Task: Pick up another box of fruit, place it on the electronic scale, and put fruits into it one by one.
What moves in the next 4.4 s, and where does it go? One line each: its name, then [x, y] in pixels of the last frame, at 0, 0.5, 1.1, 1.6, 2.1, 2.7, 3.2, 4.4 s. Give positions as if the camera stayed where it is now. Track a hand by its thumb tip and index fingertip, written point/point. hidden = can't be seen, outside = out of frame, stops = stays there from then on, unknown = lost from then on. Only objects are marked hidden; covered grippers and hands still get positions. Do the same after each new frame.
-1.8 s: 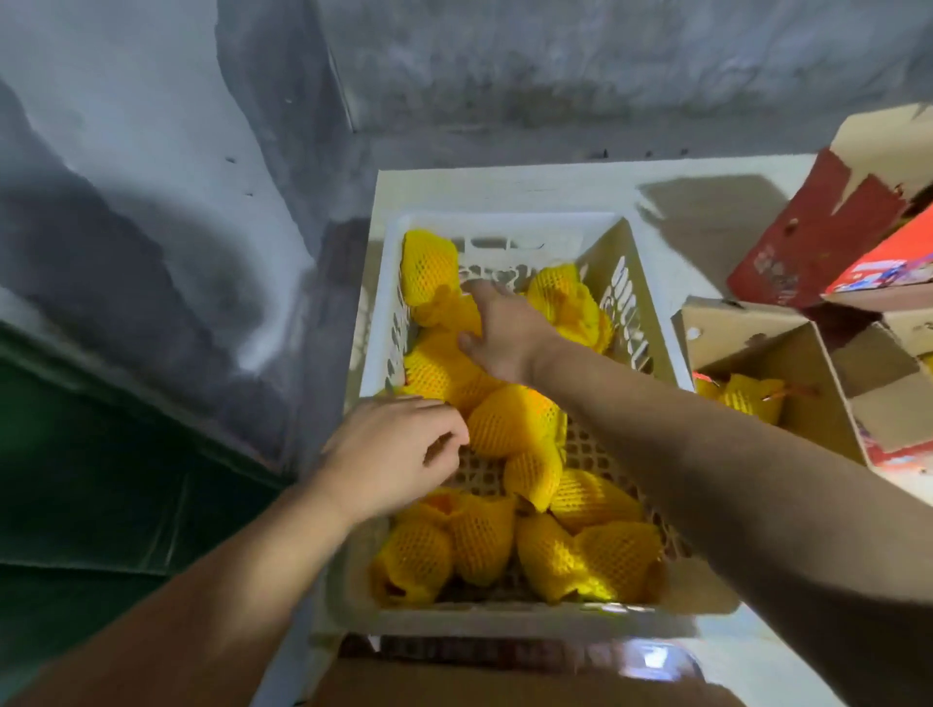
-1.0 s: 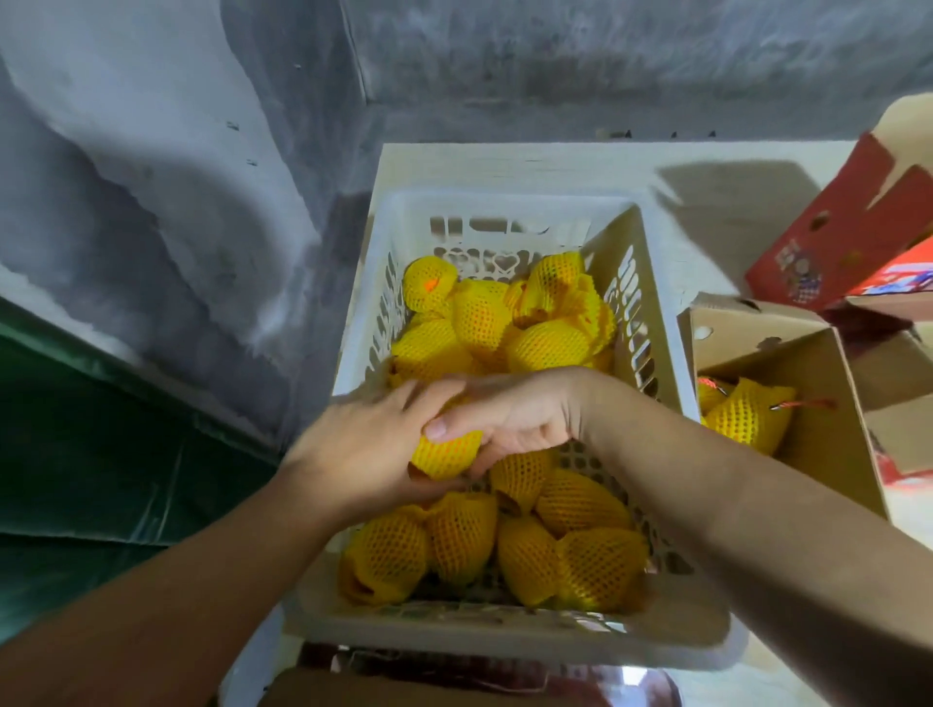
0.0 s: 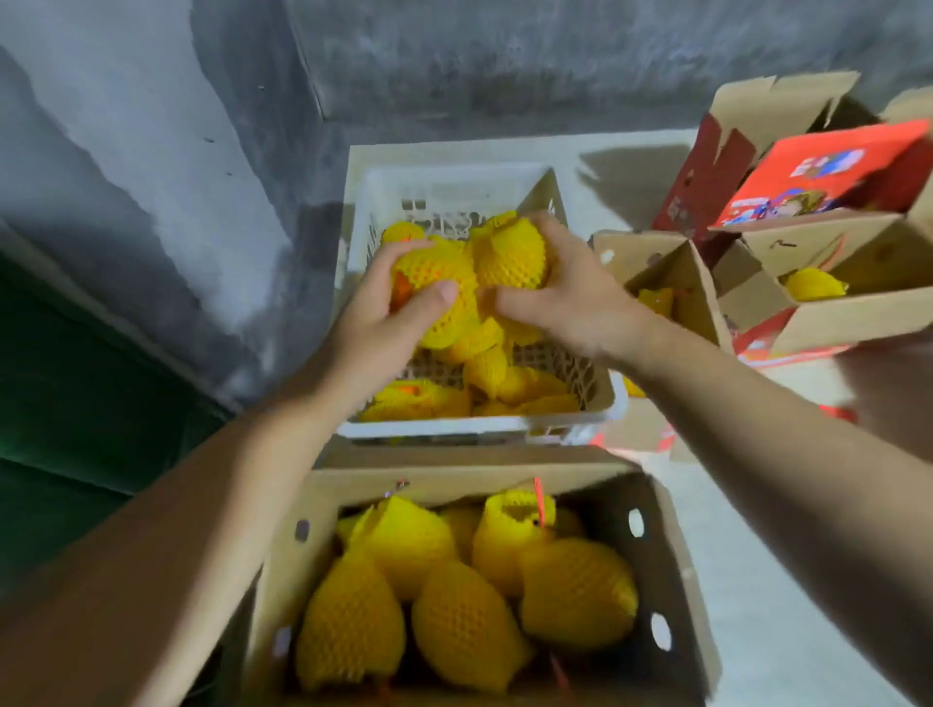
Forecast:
papaya in yellow foam net: [434, 292] [367, 530] [364, 557] stops
papaya in yellow foam net: [512, 259] outside outside outside outside outside outside [473, 552]
left hand: [449, 283]/[442, 244] outside/[242, 550] outside outside outside outside outside outside
right hand: [489, 300]/[500, 249] outside/[566, 690] outside outside outside outside outside outside

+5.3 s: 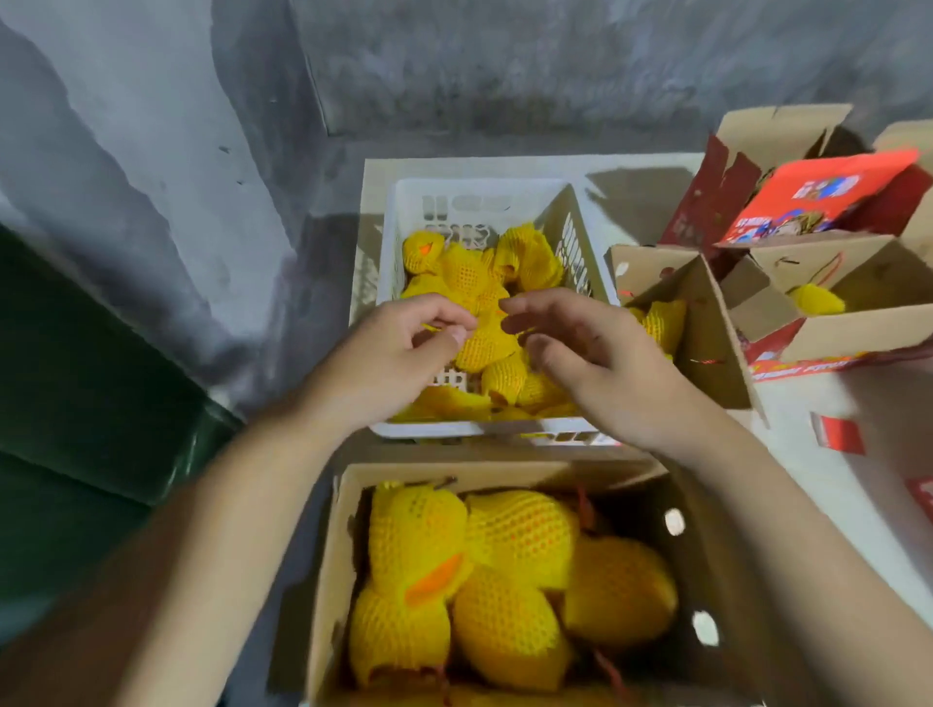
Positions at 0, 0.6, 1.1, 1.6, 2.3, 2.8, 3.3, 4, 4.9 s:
papaya in yellow foam net: [539, 265] [534, 271] [496, 272] [457, 335] [455, 347] [454, 349] [457, 340] [405, 508] hidden
papaya in yellow foam net: [465, 271] [465, 271] [465, 271] [465, 271] [465, 271] [463, 273] [477, 268] [606, 499] outside
left hand: [462, 330]/[482, 326] [459, 363]/[442, 365] [471, 355]/[455, 294] [470, 350]/[445, 301] [459, 367]/[444, 318] [459, 370]/[447, 317] [463, 359]/[451, 306] [386, 648]/[332, 533] unknown
right hand: [533, 342]/[503, 315] [527, 289]/[536, 244] [484, 271]/[493, 250] [447, 313]/[444, 358] [470, 311]/[468, 256] [467, 312]/[477, 267] [466, 298]/[485, 253] [549, 619]/[633, 495] unknown

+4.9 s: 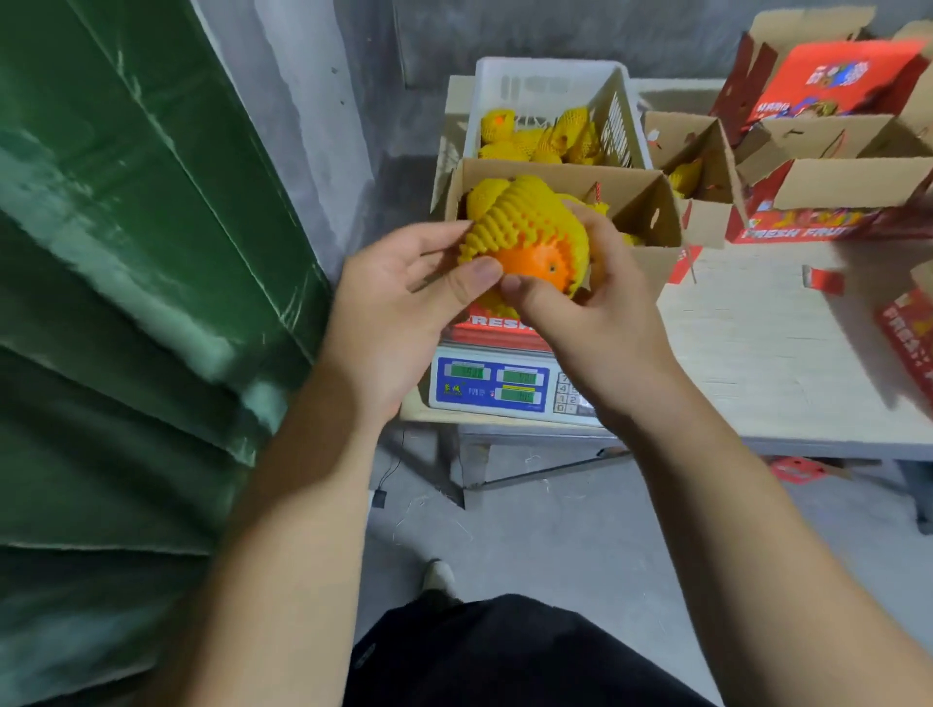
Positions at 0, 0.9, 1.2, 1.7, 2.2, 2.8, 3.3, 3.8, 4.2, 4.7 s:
papaya in yellow foam net: [525, 242] [585, 272] [565, 324] [630, 159] [620, 205] stops
left hand: [484, 264]/[470, 234] [554, 322]/[574, 273] [544, 347]/[564, 354] [542, 347]/[536, 299] [472, 325]/[491, 296] [444, 321]/[449, 300] [443, 262]/[456, 242] [542, 165]/[555, 150] [560, 170]/[569, 159] [569, 174]/[579, 164]
right hand: [500, 274]/[547, 204] [576, 306]/[609, 248] [577, 313]/[595, 281] [604, 178]/[677, 100] [561, 295]/[567, 244] [576, 312]/[576, 276] [589, 251]/[589, 227] [563, 258]/[585, 231] [583, 246]/[577, 232] [615, 244]/[549, 233]

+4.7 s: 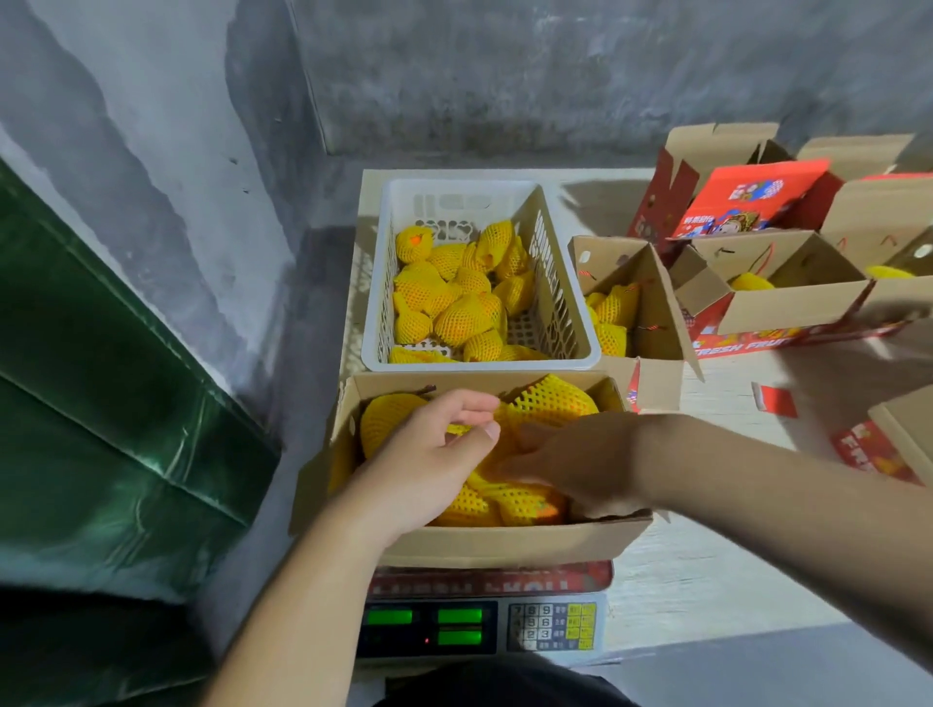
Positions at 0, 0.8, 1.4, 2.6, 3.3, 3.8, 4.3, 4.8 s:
papaya in yellow foam net: [522, 474] [506, 399] [455, 445] outside [548, 611] [507, 482] stops
left hand: [494, 420]/[505, 399] [521, 409]/[500, 349] [389, 458]/[391, 393] outside outside/[515, 666] [346, 497]/[360, 469] [301, 658]/[329, 618] outside/[333, 680]
right hand: [563, 488]/[477, 471] [514, 396]/[527, 362] [443, 453]/[431, 393] outside [548, 691]/[548, 588] [502, 490]/[515, 434] [447, 648]/[446, 573] outside/[481, 619]

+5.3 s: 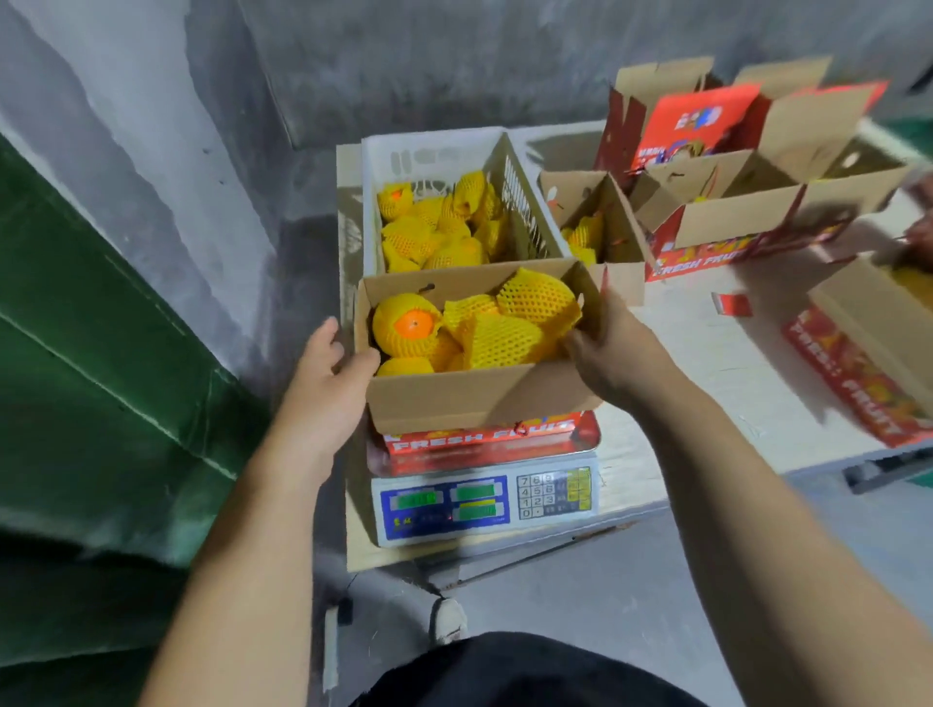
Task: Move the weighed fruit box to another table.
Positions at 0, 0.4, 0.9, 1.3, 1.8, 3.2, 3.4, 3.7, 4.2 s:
red cardboard fruit box: [481, 367] [474, 369] [590, 351] [789, 375] [795, 354] [828, 353] [847, 367] [861, 360] [841, 347]
left hand: [368, 341]/[334, 309] [396, 339]/[404, 305] [489, 335]/[486, 271] [728, 333]/[751, 282] [797, 343]/[732, 313] [835, 357]/[836, 332] [869, 365]/[814, 345] [882, 369]/[827, 353] [689, 325]/[697, 313]
right hand: [569, 326]/[578, 291] [598, 317]/[594, 329] [767, 291]/[762, 319] outside outside [926, 406]/outside outside outside [720, 299]/[704, 272]

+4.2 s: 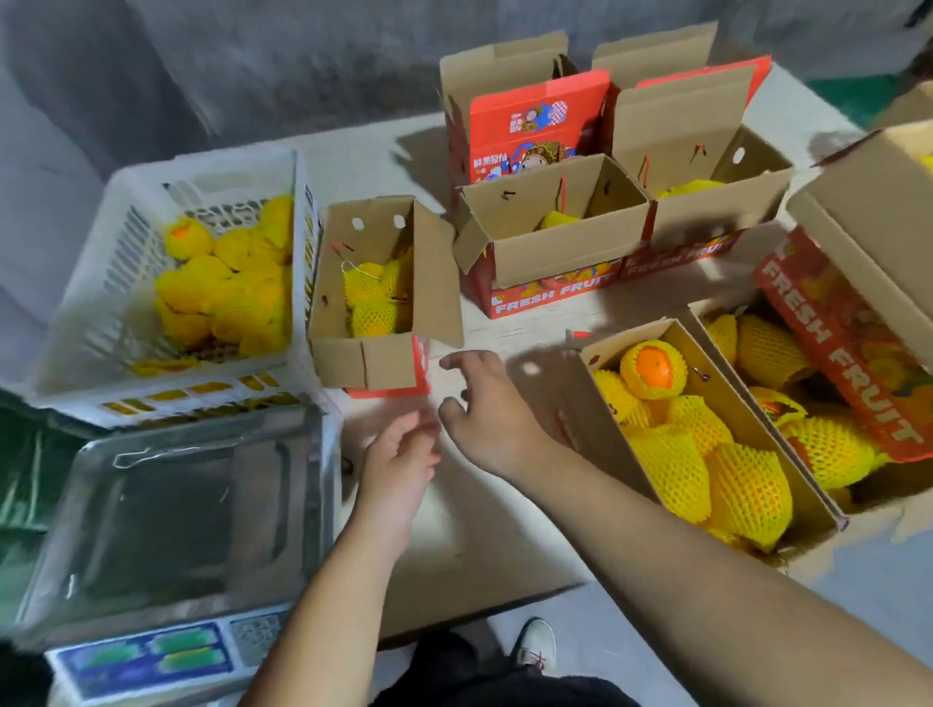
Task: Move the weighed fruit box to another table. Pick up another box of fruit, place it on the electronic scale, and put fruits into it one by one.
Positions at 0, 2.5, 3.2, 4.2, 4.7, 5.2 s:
red cardboard fruit box: [382, 296] hidden [187, 485] stops

